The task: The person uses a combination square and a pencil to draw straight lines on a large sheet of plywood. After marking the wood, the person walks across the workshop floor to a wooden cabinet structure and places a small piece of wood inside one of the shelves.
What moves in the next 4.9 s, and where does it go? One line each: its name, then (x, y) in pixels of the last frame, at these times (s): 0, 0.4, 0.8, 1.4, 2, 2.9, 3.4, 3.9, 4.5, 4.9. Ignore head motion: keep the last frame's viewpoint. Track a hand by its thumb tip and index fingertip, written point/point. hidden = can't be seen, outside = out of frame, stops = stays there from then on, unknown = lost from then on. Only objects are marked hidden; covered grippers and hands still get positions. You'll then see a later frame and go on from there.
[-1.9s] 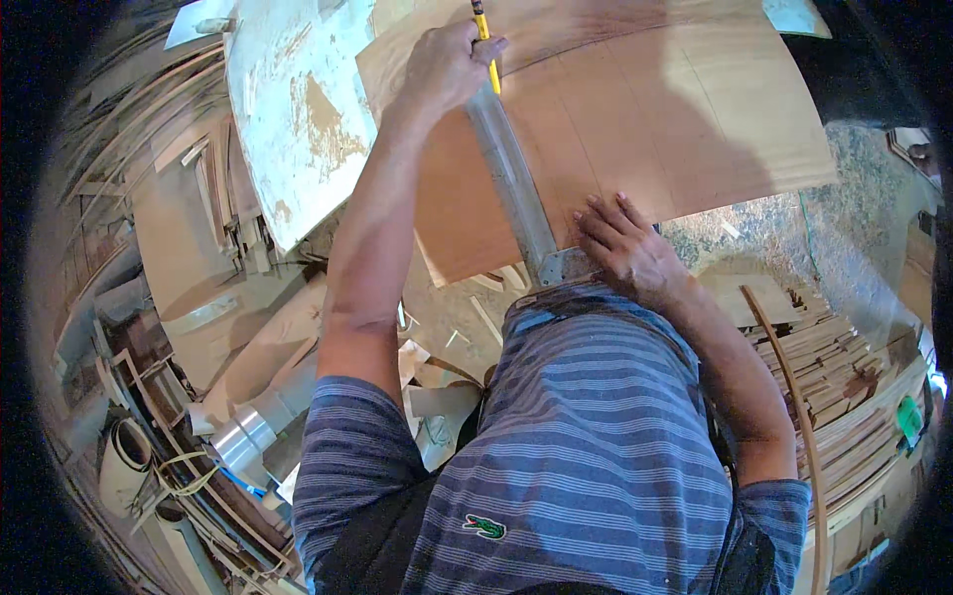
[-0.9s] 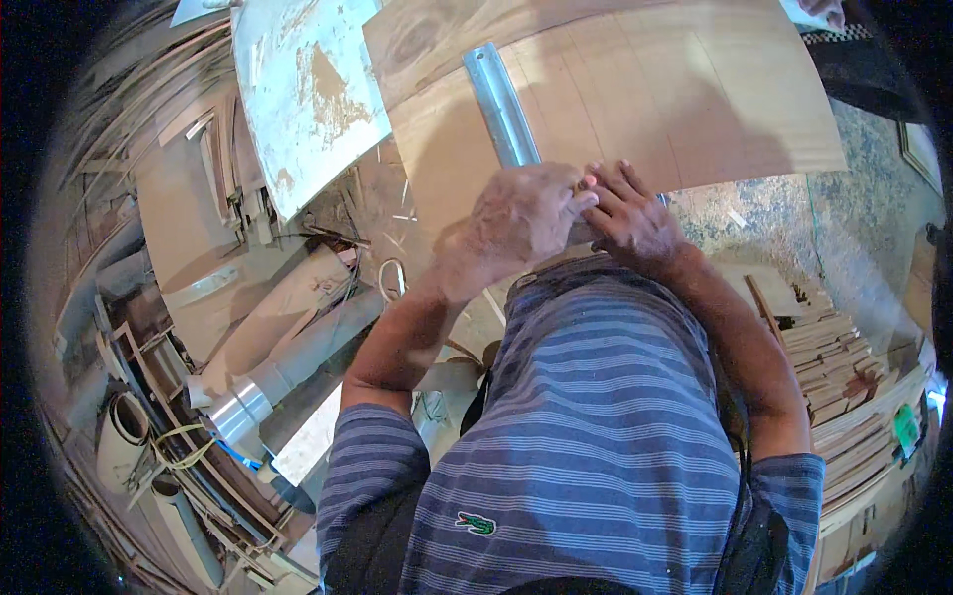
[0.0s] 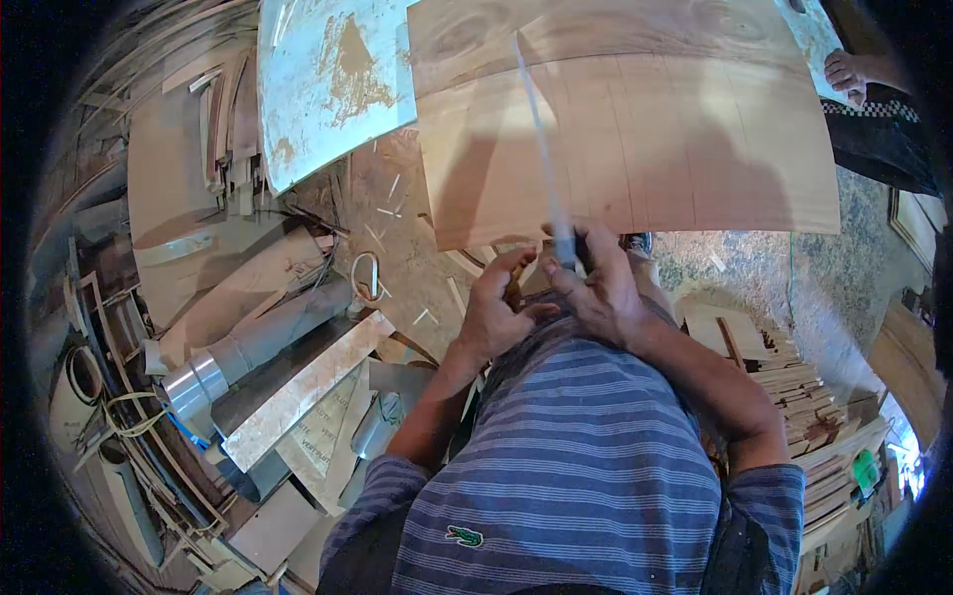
metal try square: (551, 181) (575, 186) (605, 179) stops
yellow pencil: (517, 271) (501, 265) (529, 256) (524, 268) (516, 268) (513, 273) stops
left hand: (550, 305)/(531, 262) (510, 285)/(506, 251) (521, 274)/(521, 239) (523, 279)/(517, 246) (525, 282)/(516, 248) (516, 277)/(515, 248) (525, 282)/(517, 252) (527, 280)/(518, 249) stops
right hand: (557, 267)/(560, 228) (570, 253)/(561, 254) (599, 249)/(591, 250) (596, 257)/(595, 253) (591, 258)/(591, 257) (594, 262)/(592, 259) (593, 264)/(592, 263) (595, 263)/(591, 260) (592, 257)/(592, 249) (593, 257)/(591, 250)

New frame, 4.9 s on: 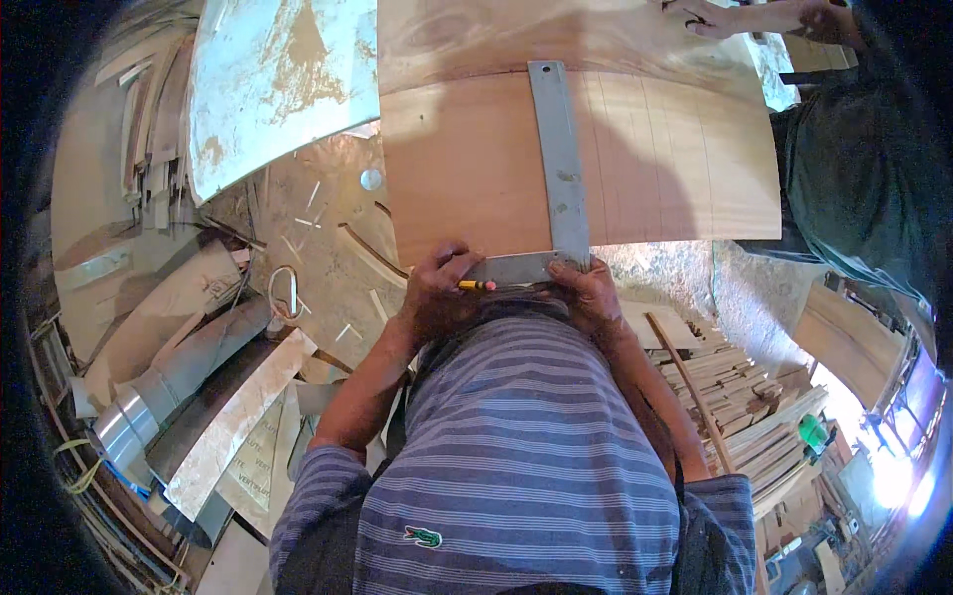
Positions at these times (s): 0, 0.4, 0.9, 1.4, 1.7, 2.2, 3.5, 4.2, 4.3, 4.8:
metal try square: (566, 193) (563, 193) (566, 190) (566, 190) (608, 194) (667, 193) (544, 73) (653, 24) (668, 23) (721, 48)
yellow pencil: (468, 284) (465, 285) (473, 279) (473, 269) (436, 267) (613, 363) (349, 381) (403, 292) (412, 287) (477, 287)
left hand: (489, 287)/(479, 256) (488, 288)/(477, 258) (492, 280)/(482, 254) (494, 280)/(479, 252) (484, 266)/(474, 244) (632, 373)/(613, 336) (408, 350)/(383, 291) (492, 263)/(461, 210) (511, 262)/(476, 203) (578, 268)/(543, 203)
right hand: (554, 267)/(550, 260) (552, 267)/(548, 260) (545, 266)/(542, 260) (541, 260)/(538, 254) (583, 277)/(579, 271) (638, 277)/(632, 272) (546, 238)/(546, 221) (618, 215)/(597, 159) (630, 215)/(614, 161) (684, 216)/(666, 162)

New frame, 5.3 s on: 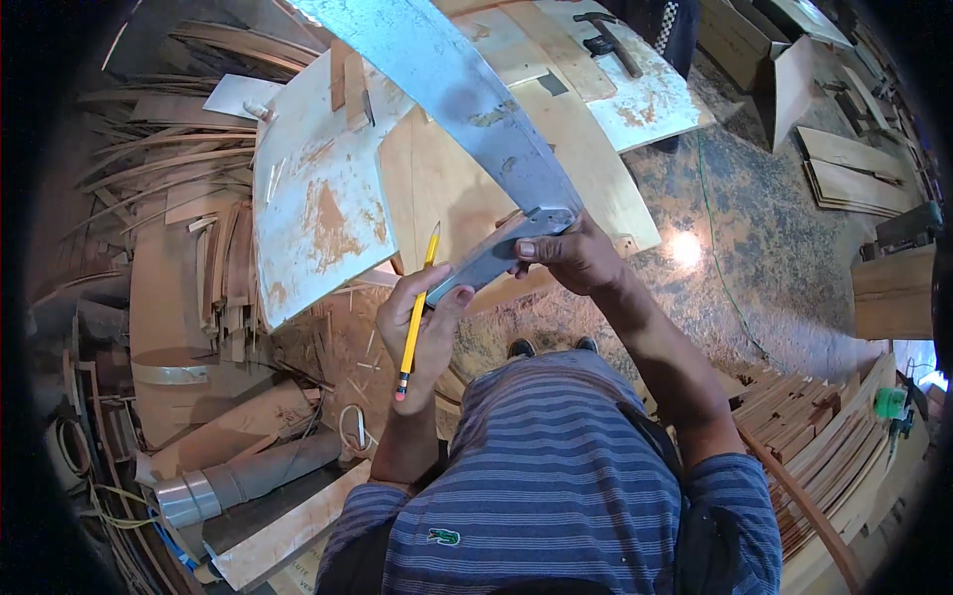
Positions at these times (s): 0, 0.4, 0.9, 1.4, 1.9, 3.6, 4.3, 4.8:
metal try square: (494, 131) (460, 150) (397, 300) (420, 343) (418, 347) (447, 130) (414, 151) (395, 168)
yellow pencil: (418, 309) (420, 299) (419, 288) (421, 280) (411, 285) (362, 293) (357, 315) (351, 323)
left hand: (466, 291)/(445, 268) (465, 284)/(447, 264) (463, 281)/(445, 261) (459, 280)/(448, 263) (447, 284)/(436, 267) (400, 283)/(383, 265) (382, 300)/(370, 285) (368, 309)/(363, 292)
right hand: (522, 250)/(506, 226) (520, 264)/(511, 241) (514, 280)/(497, 254) (513, 290)/(499, 259) (531, 295)/(524, 263) (487, 232)/(483, 226) (451, 250)/(447, 244) (438, 257)/(436, 253)

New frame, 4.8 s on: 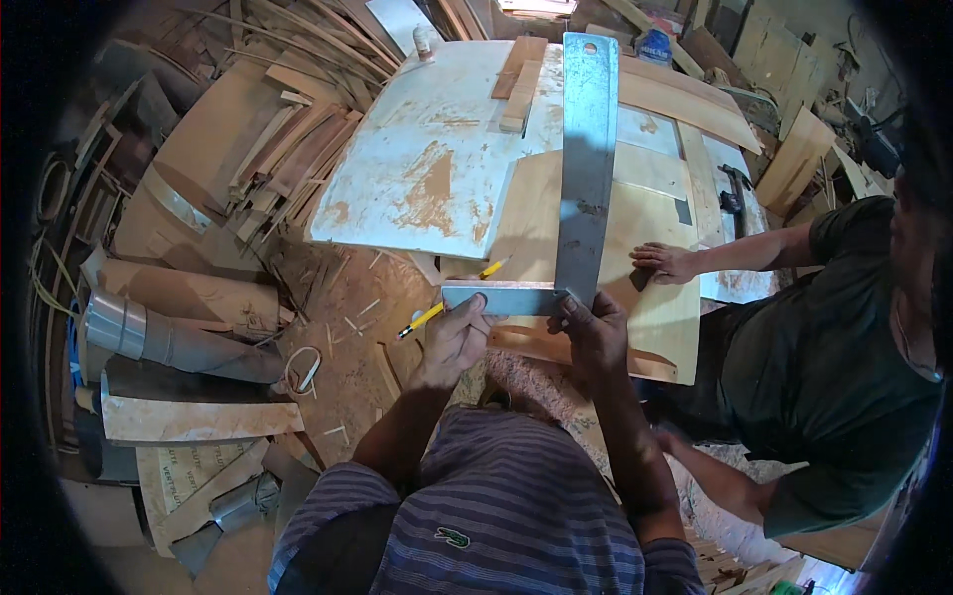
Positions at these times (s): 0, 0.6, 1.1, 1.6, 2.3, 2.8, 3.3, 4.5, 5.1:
metal try square: (584, 208) (467, 230) (417, 207) (410, 186) (410, 193) (437, 191) (426, 192) (452, 208) (465, 285)
yellow pencil: (447, 300) (396, 301) (370, 279) (390, 260) (389, 265) (398, 276) (356, 273) (360, 274) (367, 272)
left hand: (474, 300)/(475, 281) (413, 303)/(418, 289) (400, 261)/(393, 258) (405, 247)/(400, 236) (413, 260)/(397, 237) (419, 278)/(410, 259) (379, 256)/(377, 249) (394, 256)/(388, 248) (383, 259)/(397, 261)
right hand: (570, 301)/(563, 295) (508, 330)/(503, 316) (510, 338)/(509, 317) (451, 333)/(435, 306) (434, 320)/(404, 279) (427, 351)/(398, 322) (470, 373)/(449, 339) (453, 360)/(427, 335) (517, 302)/(485, 261)

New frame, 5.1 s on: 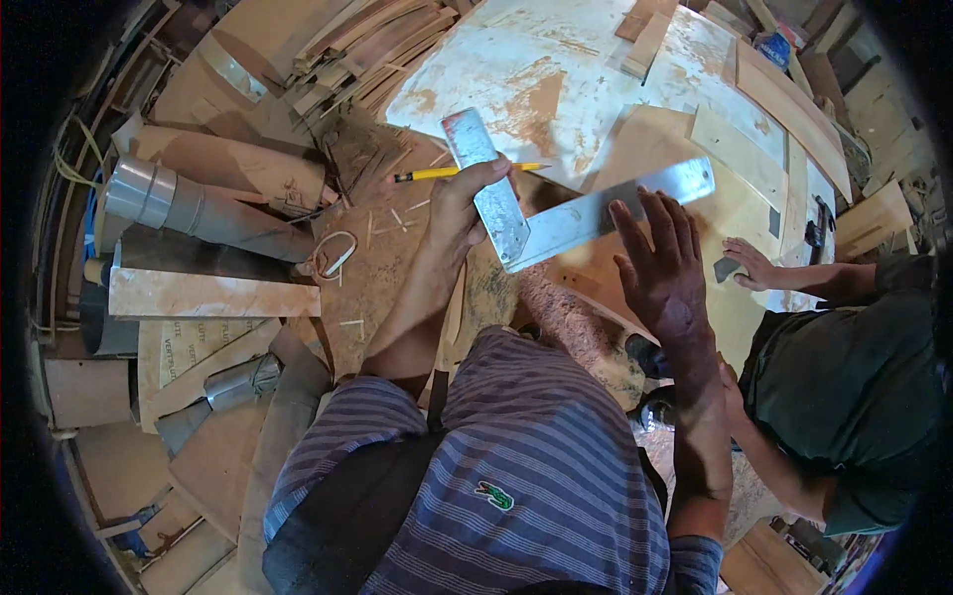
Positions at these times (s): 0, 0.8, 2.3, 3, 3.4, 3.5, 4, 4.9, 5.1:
metal try square: (581, 220) (571, 251) (552, 245) (623, 225) (625, 228) (625, 228) (625, 230) (635, 230) (634, 230)
yellow pencil: (469, 171) (478, 175) (500, 175) (494, 176) (494, 178) stops
left hand: (495, 162)/(508, 169) (495, 156)/(518, 180) (479, 144)/(516, 146) (534, 147)/(548, 160) (551, 166)/(555, 166) (553, 169)/(556, 165) (554, 174)/(557, 169) (566, 170)/(568, 168) (552, 156)/(567, 161)
right hand: (631, 258)/(622, 206) (630, 263)/(616, 210) (585, 295)/(592, 264) (602, 300)/(583, 286) (600, 306)/(583, 288) (600, 305)/(583, 288) (595, 303)/(583, 287) (601, 303)/(592, 287) (602, 301)/(592, 287)

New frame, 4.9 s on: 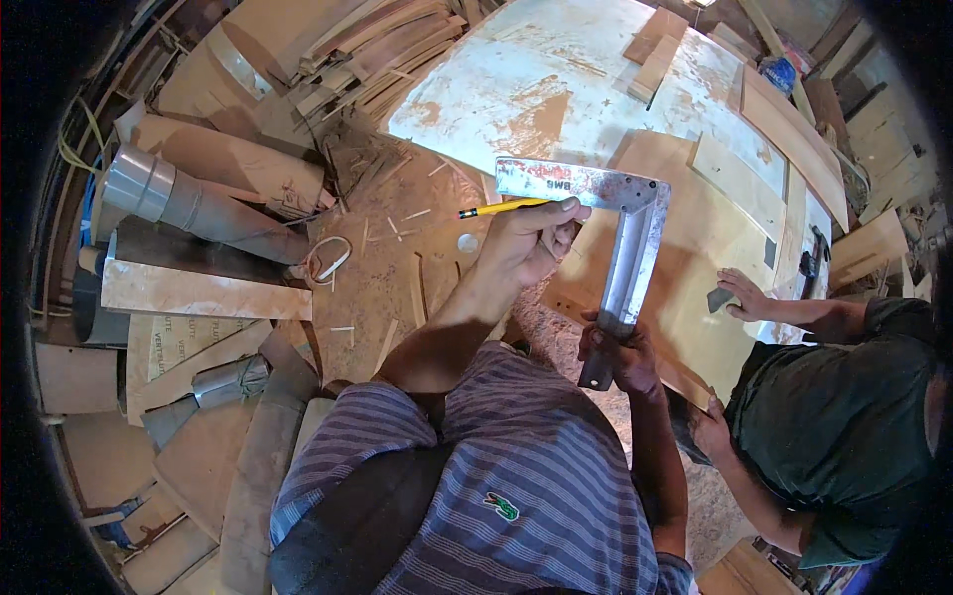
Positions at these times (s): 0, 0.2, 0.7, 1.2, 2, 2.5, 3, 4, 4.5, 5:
metal try square: (633, 265) (632, 265) (640, 265) (637, 271) (662, 336) (671, 365) (667, 365) (652, 330) (682, 285) (691, 272)
yellow pencil: (509, 205) (503, 207) (555, 218) (629, 208) (715, 252) (729, 284) (724, 284) (707, 261) (638, 199) (617, 183)
left hand: (569, 202)/(571, 200) (556, 187)/(571, 193) (611, 198)/(609, 209) (659, 205)/(647, 185) (732, 277)/(745, 239) (749, 312)/(760, 275) (741, 306)/(752, 271) (721, 282)/(732, 249) (682, 222)/(674, 187) (650, 203)/(641, 165)
right hand: (594, 333)/(585, 316) (595, 332)/(586, 316) (609, 336)/(592, 321) (620, 338)/(594, 321) (687, 339)/(736, 319) (732, 358)/(765, 326) (744, 340)/(777, 307) (624, 331)/(625, 333) (647, 326)/(665, 319) (650, 314)/(690, 301)

